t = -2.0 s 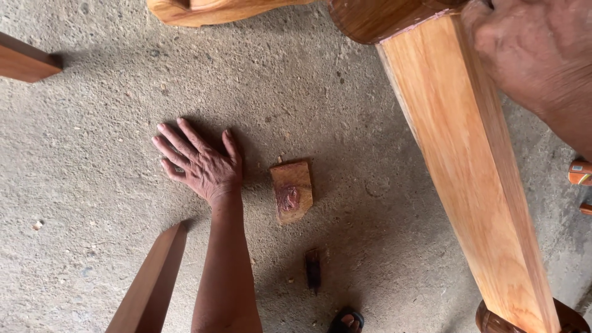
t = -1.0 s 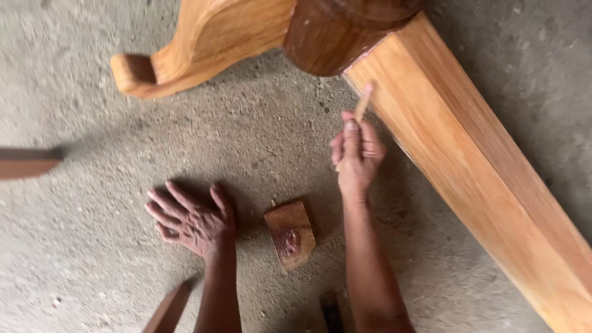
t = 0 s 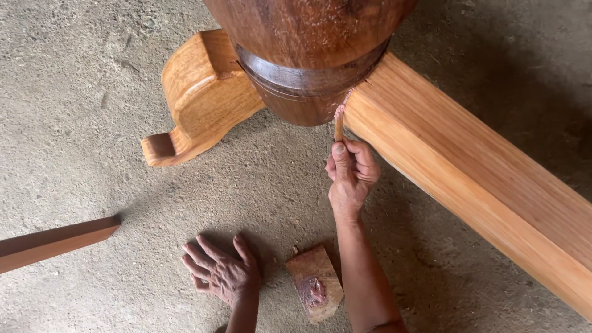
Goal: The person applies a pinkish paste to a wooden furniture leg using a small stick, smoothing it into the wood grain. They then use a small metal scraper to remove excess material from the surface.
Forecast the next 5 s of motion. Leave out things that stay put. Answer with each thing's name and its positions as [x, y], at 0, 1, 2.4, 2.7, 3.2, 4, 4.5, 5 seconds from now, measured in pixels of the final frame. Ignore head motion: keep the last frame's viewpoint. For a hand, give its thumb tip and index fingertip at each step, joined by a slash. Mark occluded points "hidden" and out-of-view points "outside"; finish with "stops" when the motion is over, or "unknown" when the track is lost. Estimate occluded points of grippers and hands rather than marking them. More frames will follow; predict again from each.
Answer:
small wooden applicator stick: [339, 131] [337, 166] [337, 128] [335, 136] [338, 116] [334, 128] [344, 117] [341, 114]
left hand: [238, 236]/[194, 237] [233, 235]/[190, 235] [232, 233]/[189, 233] [231, 233]/[188, 233] [233, 229]/[189, 230] [234, 226]/[190, 227] [233, 226]/[190, 226] [235, 222]/[191, 222]
right hand: [338, 146]/[338, 143] [336, 179]/[337, 170] [327, 147]/[331, 141] [329, 156]/[335, 149] [327, 138]/[339, 128] [326, 151]/[335, 141] [334, 136]/[344, 126] [335, 140]/[340, 132]

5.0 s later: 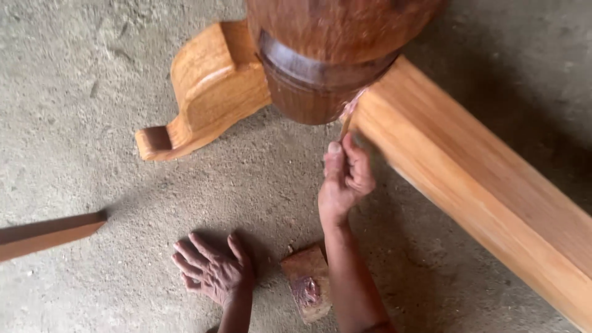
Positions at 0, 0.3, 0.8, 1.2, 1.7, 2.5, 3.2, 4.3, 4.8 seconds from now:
small wooden applicator stick: [344, 129] [329, 154] [338, 134] [339, 146] [331, 144] [334, 157] [335, 147] [351, 139] [336, 144]
right hand: [337, 155]/[343, 147] [329, 175]/[331, 168] [330, 150]/[337, 141] [337, 166]/[342, 156] [328, 161]/[332, 153] [332, 174]/[333, 168] [331, 164]/[334, 156] [360, 156]/[352, 142] [342, 151]/[334, 158]

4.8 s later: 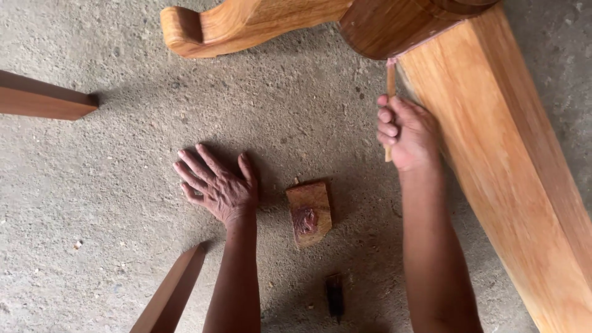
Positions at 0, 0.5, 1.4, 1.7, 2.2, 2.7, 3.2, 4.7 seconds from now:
small wooden applicator stick: [390, 91] [392, 95] [399, 92] [395, 89] [392, 110] [399, 94] [397, 87] [401, 93]
right hand: [394, 99]/[382, 104] [391, 107]/[386, 107] [397, 103]/[403, 103] [394, 104]/[400, 107] [395, 120]/[404, 109] [407, 111]/[404, 109] [395, 104]/[400, 97] [396, 117]/[397, 113]

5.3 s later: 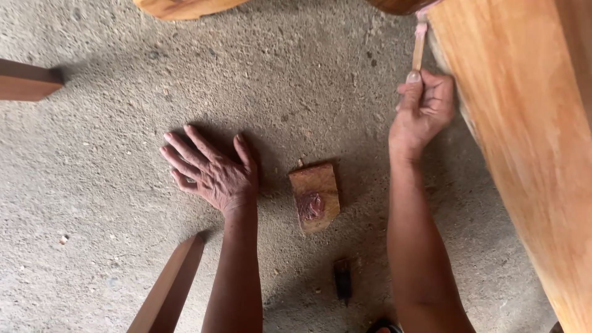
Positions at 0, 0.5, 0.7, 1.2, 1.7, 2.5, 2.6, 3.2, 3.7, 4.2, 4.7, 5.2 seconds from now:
small wooden applicator stick: [417, 56] [421, 42] [423, 42] [428, 44] [424, 67] [340, 215] [337, 213] [340, 189] [412, 83] [420, 50] [421, 43] [423, 44]
right hand: [415, 74]/[416, 77] [417, 58]/[418, 68] [425, 51]/[423, 62] [440, 63]/[436, 71] [432, 81]/[441, 68] [354, 224]/[353, 217] [351, 223]/[349, 218] [350, 202]/[342, 197] [403, 92]/[391, 84] [421, 62]/[401, 66] [422, 54]/[406, 61] [429, 57]/[415, 63]

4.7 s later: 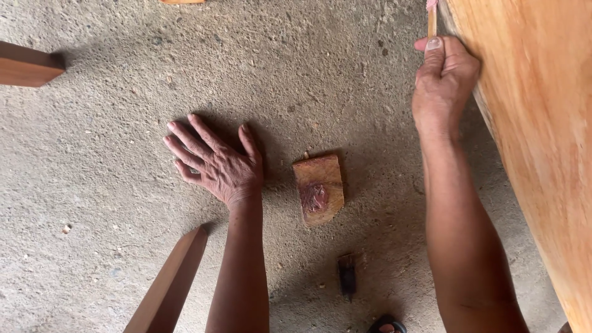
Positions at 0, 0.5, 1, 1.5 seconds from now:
small wooden applicator stick: [432, 27] [434, 28] [443, 40] [437, 25]
right hand: [432, 39]/[415, 46] [440, 42]/[424, 47] [448, 53]/[434, 56] [440, 41]/[426, 45]

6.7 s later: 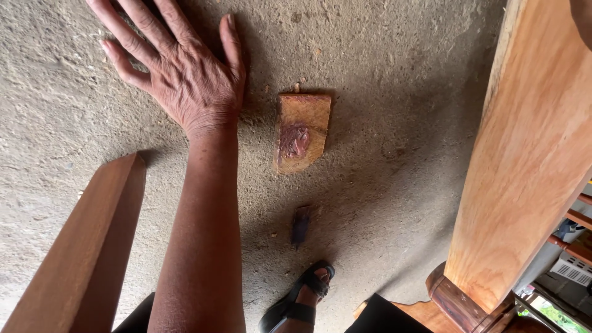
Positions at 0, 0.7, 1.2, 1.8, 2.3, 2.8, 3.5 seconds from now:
left hand: [227, 17]/outside [235, 20]/outside [225, 25]/outside [406, 75]/[384, 15] outside/[498, 311] outside/[521, 180] [519, 62]/outside

